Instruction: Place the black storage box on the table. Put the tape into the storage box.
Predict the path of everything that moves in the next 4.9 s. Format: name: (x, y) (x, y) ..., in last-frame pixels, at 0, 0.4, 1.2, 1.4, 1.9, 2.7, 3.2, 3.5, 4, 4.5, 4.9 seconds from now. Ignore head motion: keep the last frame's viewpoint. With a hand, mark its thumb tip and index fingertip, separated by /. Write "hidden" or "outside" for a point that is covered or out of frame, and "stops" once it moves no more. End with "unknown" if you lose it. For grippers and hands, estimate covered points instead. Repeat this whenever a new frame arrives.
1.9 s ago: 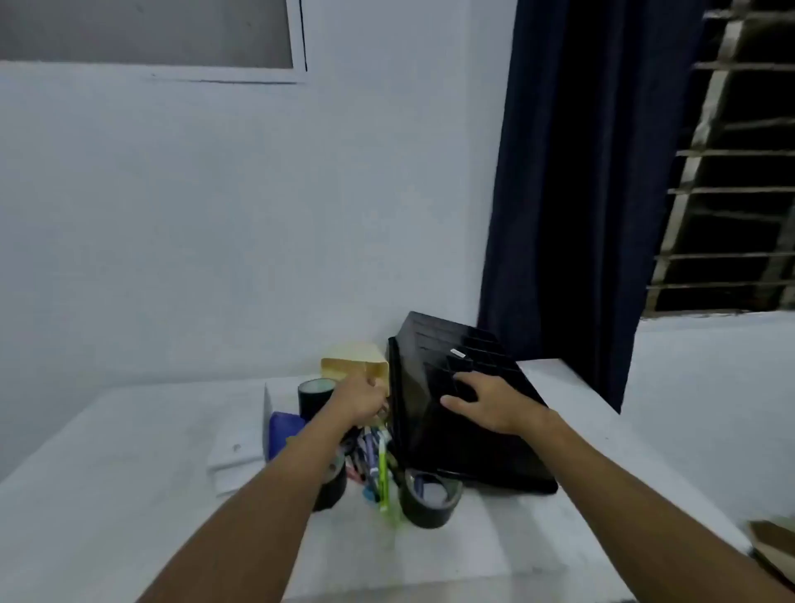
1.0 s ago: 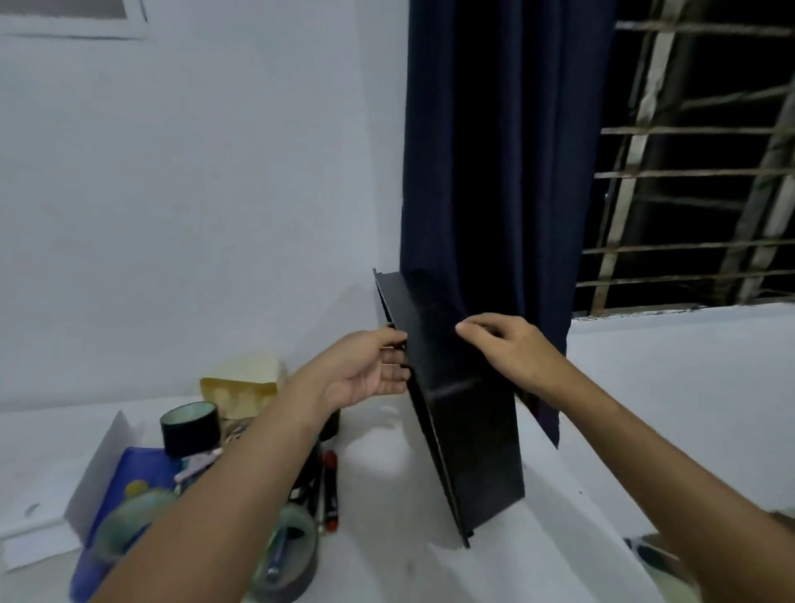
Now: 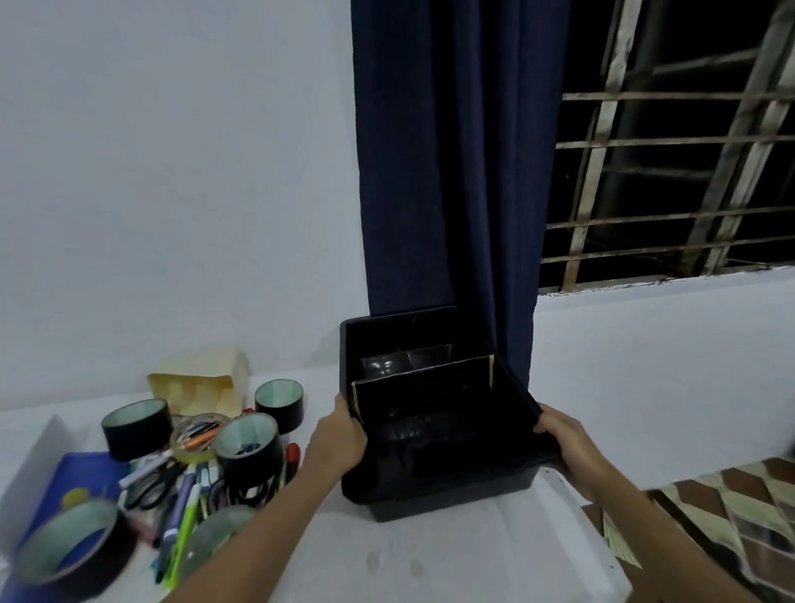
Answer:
black tape roll: (137, 429) (137, 429) (142, 426) (144, 425) (139, 426) (371, 310) (403, 339) stops
black tape roll: (280, 405) (280, 405) (280, 405) (266, 404) (271, 398) (425, 318) (437, 337) stops
black tape roll: (75, 550) (75, 550) (75, 550) (75, 550) (75, 550) (75, 550) (75, 550) (75, 550) (75, 550) (75, 550) (88, 541)
left hand: (349, 417)/(349, 408) (348, 412)/(342, 397) (162, 412)/(158, 395) (111, 429)/(113, 407) (121, 440)/(125, 431) (370, 323)/(366, 308) (403, 354)/(403, 345) (401, 359)/(403, 353) (369, 335)/(371, 323) (120, 468)/(117, 455) (94, 564)/(85, 563)
right hand: (538, 431)/(520, 425) (526, 424)/(518, 408) (269, 386)/(266, 376) (253, 393)/(245, 385) (280, 412)/(280, 401) (436, 331)/(423, 317) (451, 349)/(443, 343) (453, 348)/(445, 347) (407, 336)/(402, 326) (231, 431)/(233, 427) (253, 466)/(254, 447)

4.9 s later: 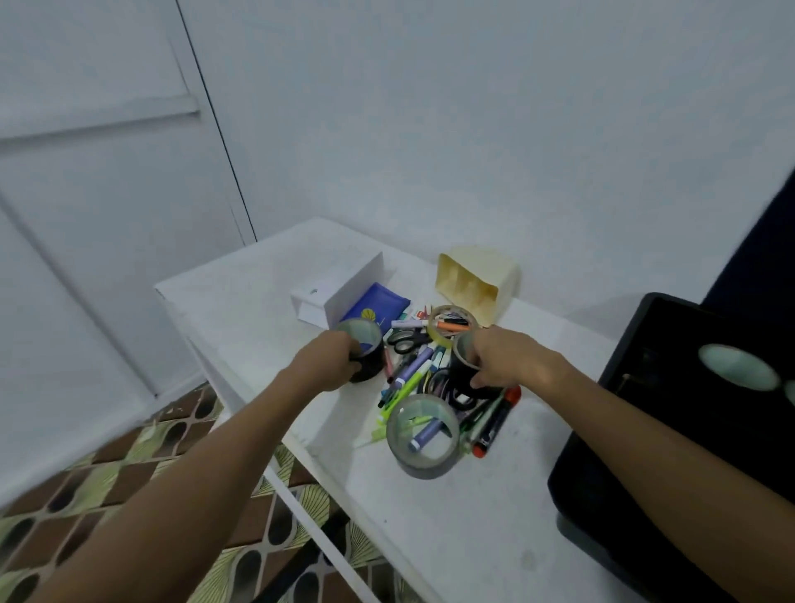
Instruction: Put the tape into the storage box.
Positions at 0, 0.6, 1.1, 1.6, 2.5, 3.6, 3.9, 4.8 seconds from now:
black tape roll: (360, 348) (543, 268) (708, 346) (685, 384) hidden (670, 379) stops
black tape roll: (473, 363) (609, 301) (774, 390) (761, 418) (765, 428) stops
black tape roll: (424, 435) (424, 435) (424, 435) (424, 435) (424, 435) (468, 381) (612, 330) (772, 393)
thin yellowish tape roll: (452, 326) (452, 326) (452, 326) (452, 326) (452, 326) (466, 322) (550, 296) (650, 453)
left hand: (356, 365)/(353, 360) (533, 271)/(534, 270) (691, 348)/(686, 341) (654, 375)/(653, 382) (520, 312)/(536, 306) (441, 317)/(456, 316) (525, 292)/(537, 293) (624, 432)/(617, 441)
right hand: (473, 382)/(483, 367) (626, 317)/(621, 301) outside/(783, 398) (787, 437)/outside (594, 335)/(587, 342) (493, 355)/(502, 368) (655, 318)/(652, 338) outside

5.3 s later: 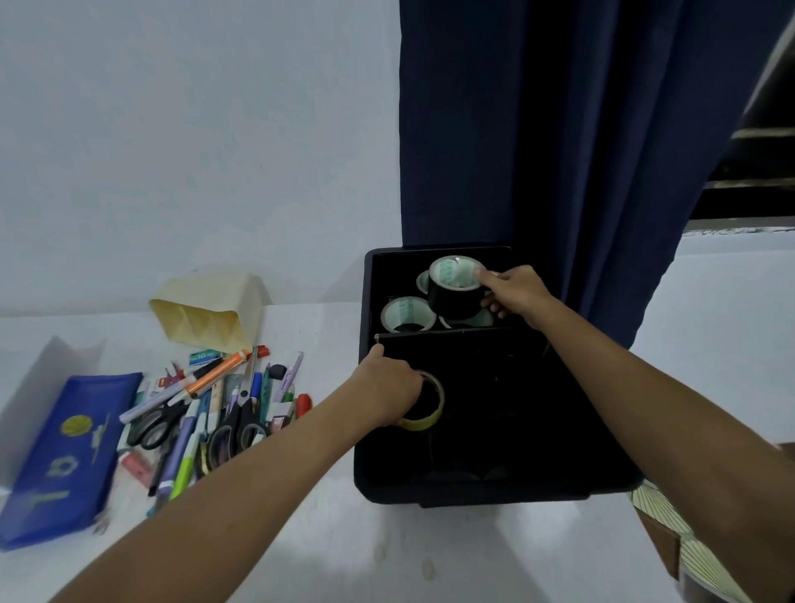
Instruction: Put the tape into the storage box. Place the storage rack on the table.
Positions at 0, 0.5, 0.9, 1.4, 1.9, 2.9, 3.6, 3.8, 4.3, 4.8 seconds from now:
yellow storage rack: (209, 310) (209, 310) (209, 310) (214, 311) (244, 297) (276, 287) (267, 290) stops
white storage rack: (35, 400) (35, 400) (35, 400) (35, 400) (35, 400) (35, 400) (35, 400) (9, 420) outside (107, 243)
left hand: (394, 398)/(391, 404) (407, 409)/(410, 391) (280, 302)/(287, 292) (156, 318)/(179, 282) (184, 291)/(203, 291) (249, 302)/(244, 307) outside outside outside outside/(56, 228)
right hand: (475, 272)/(481, 294) (467, 271)/(493, 273) (313, 271)/(333, 274) (227, 328)/(246, 328) (272, 257)/(274, 277) (303, 302)/(298, 299) (53, 369)/(65, 359) outside/(42, 410) outside (74, 190)/(91, 215)

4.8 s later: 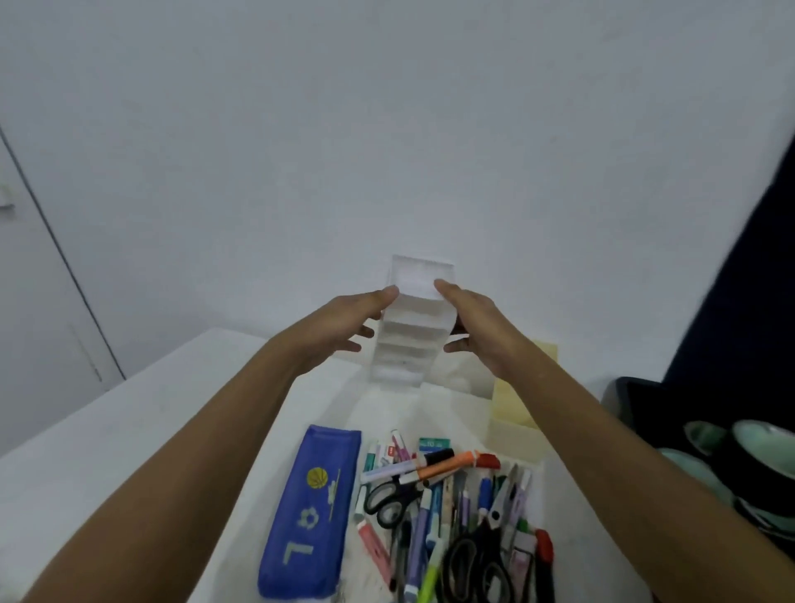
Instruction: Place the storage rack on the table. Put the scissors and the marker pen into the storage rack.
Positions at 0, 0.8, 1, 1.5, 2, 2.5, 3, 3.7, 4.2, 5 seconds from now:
white storage rack: (414, 320) (450, 348) (446, 349) (445, 345) (443, 335) stops
small black scissors: (394, 500) (394, 500) (394, 500) (394, 500) (398, 503) (397, 508) (447, 397) (518, 335) (519, 350) (520, 353)
large black scissors: (479, 557) (479, 557) (479, 557) (479, 557) (480, 562) (476, 558) (537, 415) (560, 317) (543, 332) (549, 336)
left hand: (393, 282)/(394, 302) (435, 299)/(443, 316) (430, 297)/(442, 317) (430, 306)/(413, 316) (404, 497)/(411, 487) (396, 530)/(396, 507) (448, 375)/(437, 405) (534, 301)/(512, 313) (532, 331)/(530, 335) (538, 339)/(542, 345)
right hand: (435, 281)/(424, 298) (457, 347)/(465, 325) (457, 345)/(460, 324) (459, 361)/(479, 342) (473, 563)/(472, 515) outside/(456, 535) (527, 419)/(520, 415) (560, 310)/(560, 326) (551, 322)/(539, 345) (560, 347)/(557, 356)

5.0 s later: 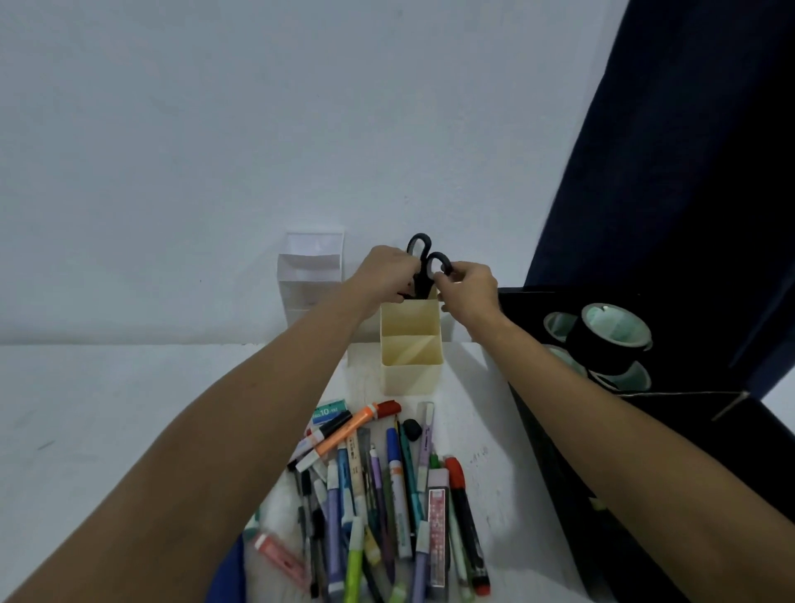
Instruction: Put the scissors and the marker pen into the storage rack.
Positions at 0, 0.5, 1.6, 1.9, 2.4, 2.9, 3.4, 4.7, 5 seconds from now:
large black scissors: (426, 265) (400, 264) stops
white marker with black cap: (320, 435) (320, 435) (302, 448) (315, 443) (326, 397) (394, 305) (385, 318) (389, 327) (389, 327)
black marker with red cap: (467, 525) (467, 525) (467, 525) (466, 516) (452, 414) (418, 303) (398, 321) stops
white marker with red cap: (373, 413) (373, 413) (373, 413) (373, 413) (373, 413) (373, 413) (373, 413) (353, 415) (333, 397)
left hand: (416, 272)/(421, 277) (378, 306)/(389, 296) (261, 473)/(260, 452) (280, 470)/(277, 449) (296, 361)/(303, 368) (388, 285)/(388, 297) (389, 321)/(388, 301) (324, 434)/(324, 419) (319, 396)/(317, 395)
right hand: (438, 274)/(436, 285) (403, 302)/(410, 307) (430, 477)/(432, 469) (453, 471)/(472, 475) (447, 389)/(445, 374) (421, 294)/(415, 280) (398, 327)/(393, 305) (411, 494)/(404, 474) (384, 484)/(406, 474)

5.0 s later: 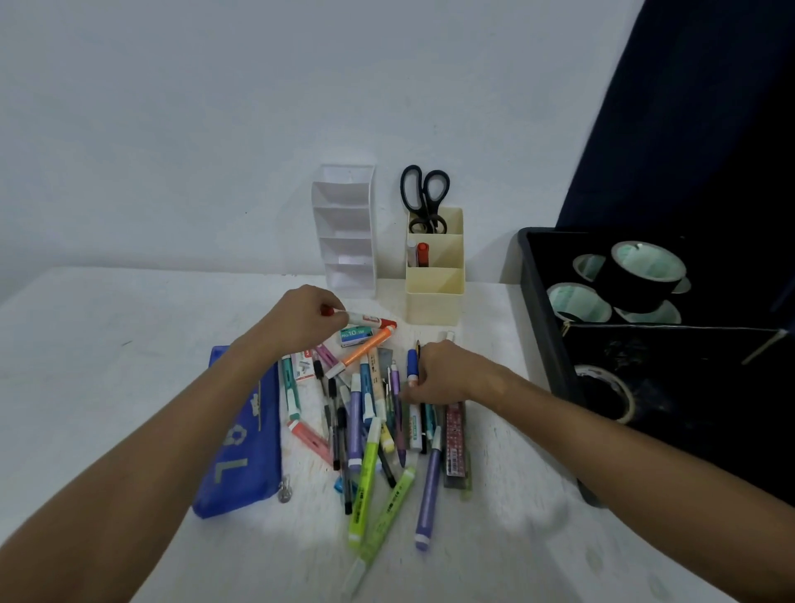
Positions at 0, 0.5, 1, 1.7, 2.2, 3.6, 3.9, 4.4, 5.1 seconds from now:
white marker with red cap: (359, 317) (359, 298) (432, 216) (431, 247) (437, 254) stops
white marker with blue cap: (414, 398) (420, 349) (472, 237) (447, 248) (448, 255) stops
black-capped ballpoint pen: (323, 388) (323, 388) (323, 388) hidden hidden (305, 364) (326, 304) (404, 263) (408, 275)
black-capped ballpoint pen: (345, 460) (345, 460) (345, 460) (345, 460) (345, 460) (333, 409) (372, 332) (442, 265) (424, 276)
left hand: (346, 312)/(345, 313) (350, 278)/(350, 281) (429, 200)/(429, 197) (438, 255)/(438, 249) (419, 270)/(425, 222) (305, 364)/(296, 388) (301, 304)/(308, 324) (403, 247)/(398, 245) (407, 280)/(406, 283)
right hand: (401, 391)/(422, 387) (412, 347)/(435, 353) (478, 235)/(476, 229) (441, 259)/(451, 271) (446, 270)/(457, 238) (340, 436)/(368, 433) (378, 320)/(381, 323) (451, 252)/(447, 252) (421, 280)/(416, 277)

